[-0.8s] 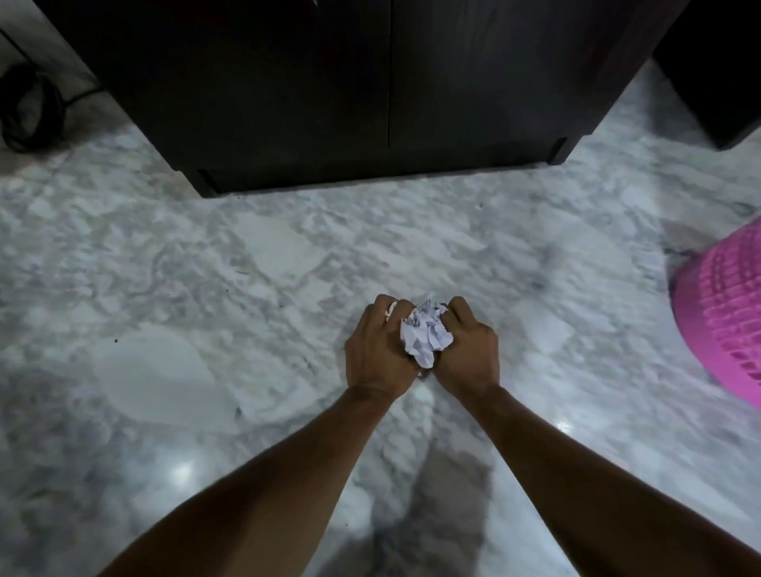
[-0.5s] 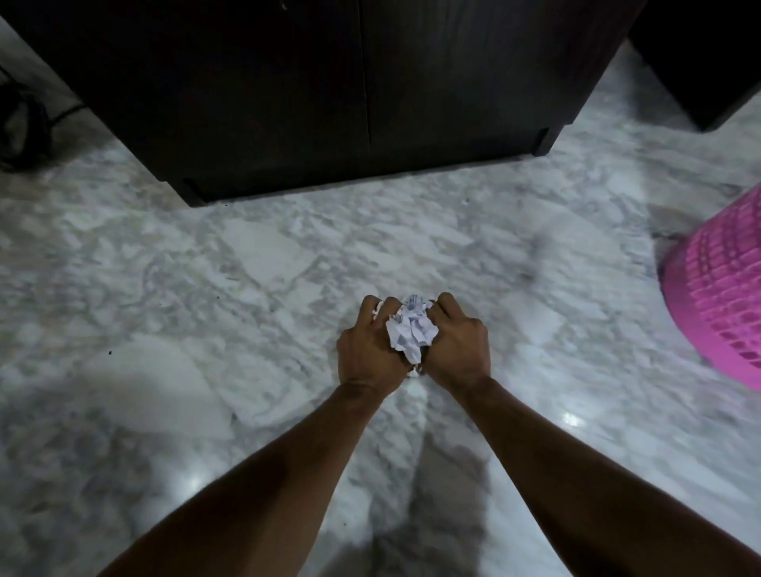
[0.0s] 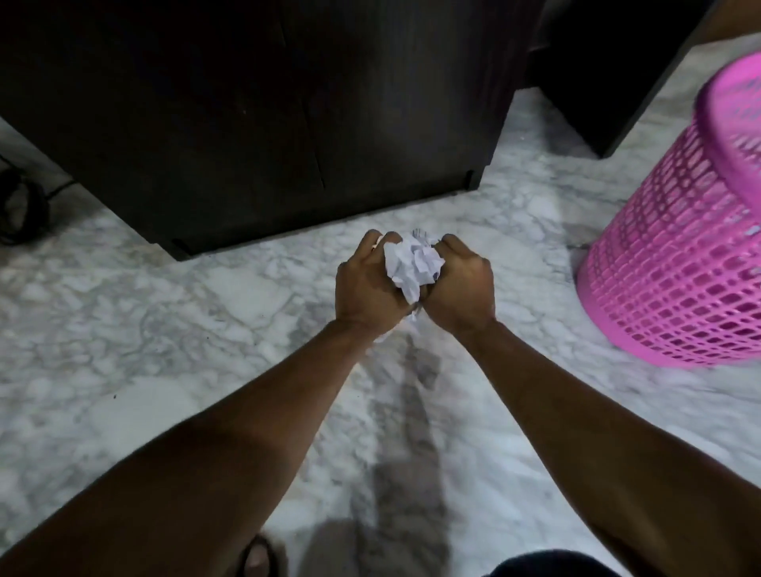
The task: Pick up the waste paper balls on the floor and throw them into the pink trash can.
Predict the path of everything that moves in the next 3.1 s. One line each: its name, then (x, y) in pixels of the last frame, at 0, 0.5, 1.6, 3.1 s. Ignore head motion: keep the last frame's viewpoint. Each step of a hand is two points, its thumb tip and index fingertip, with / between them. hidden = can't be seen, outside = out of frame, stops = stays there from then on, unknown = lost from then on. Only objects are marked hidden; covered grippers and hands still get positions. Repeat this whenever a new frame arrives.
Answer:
bunch of crumpled white paper balls: (413, 265) outside outside outside
pink plastic mesh trash can: (684, 238) (684, 238) (684, 238) (603, 152)
left hand: (412, 277)/(402, 260) outside outside (619, 69)/(597, 75)
right hand: (418, 266)/(421, 266) outside outside outside

